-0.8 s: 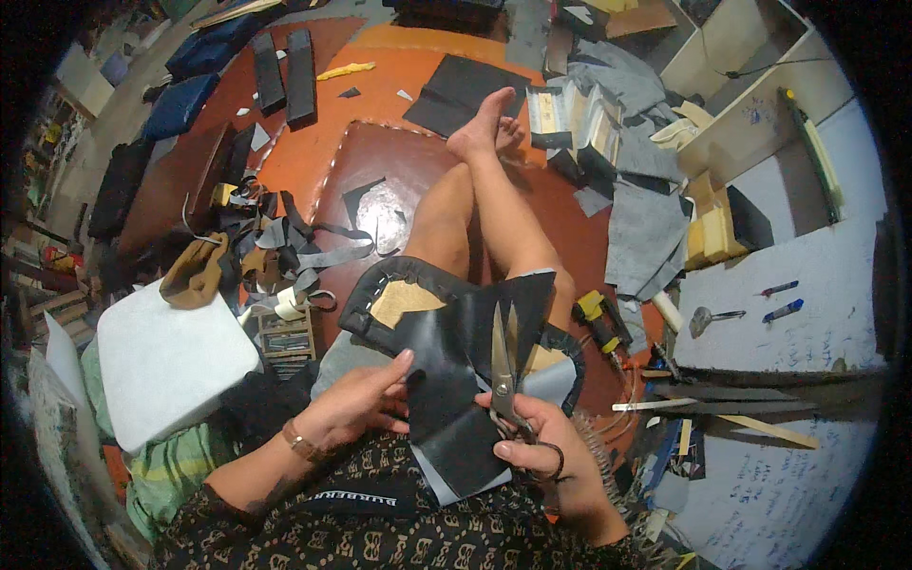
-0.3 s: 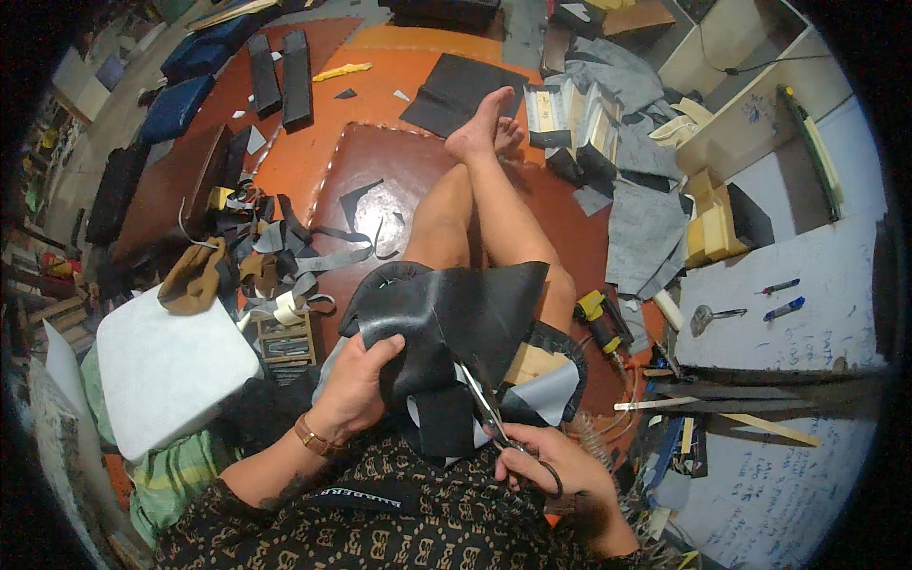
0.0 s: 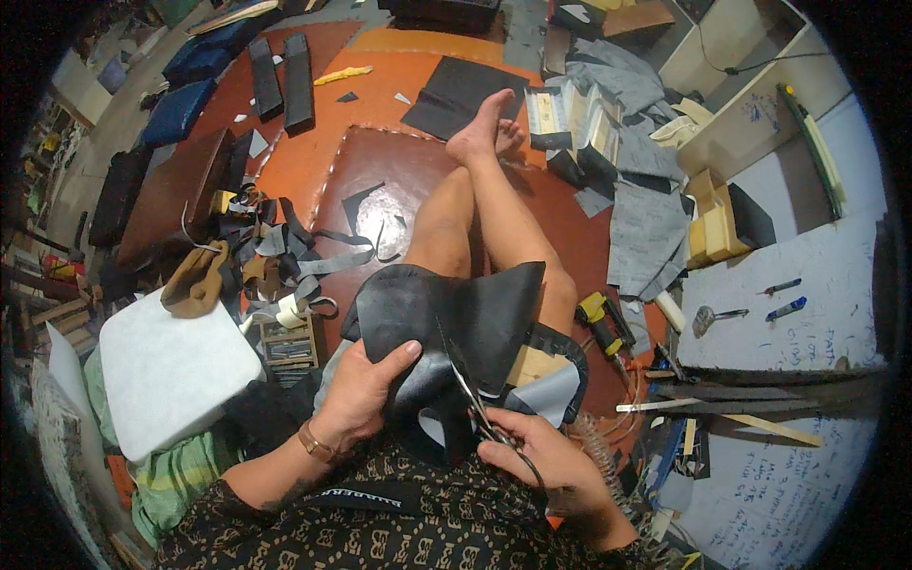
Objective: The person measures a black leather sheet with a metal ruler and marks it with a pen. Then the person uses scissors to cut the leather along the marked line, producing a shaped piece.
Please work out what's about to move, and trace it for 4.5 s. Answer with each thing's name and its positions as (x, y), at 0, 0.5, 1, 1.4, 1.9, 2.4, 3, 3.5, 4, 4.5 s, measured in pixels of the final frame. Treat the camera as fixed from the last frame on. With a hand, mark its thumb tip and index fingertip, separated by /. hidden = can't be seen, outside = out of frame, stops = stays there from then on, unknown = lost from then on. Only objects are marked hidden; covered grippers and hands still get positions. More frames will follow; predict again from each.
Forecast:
large metal scissors: (476, 400) (466, 395) (466, 391) (465, 389) (466, 389) (465, 379) (465, 376) (461, 371) (462, 370) (573, 346)
left hand: (415, 345)/(413, 332) (421, 361)/(414, 343) (420, 357)/(416, 344) (420, 357)/(419, 345) (421, 360)/(418, 345) (428, 372)/(425, 363) (428, 371)/(428, 361) (430, 377)/(430, 368) (429, 378)/(429, 367) (415, 364)/(416, 356)
right hand: (476, 449)/(464, 422) (457, 435)/(451, 403) (455, 433)/(453, 391) (454, 432)/(453, 393) (452, 432)/(453, 395) (449, 421)/(448, 381) (448, 416)/(450, 383) (447, 416)/(449, 377) (446, 413)/(449, 373) (547, 358)/(554, 335)

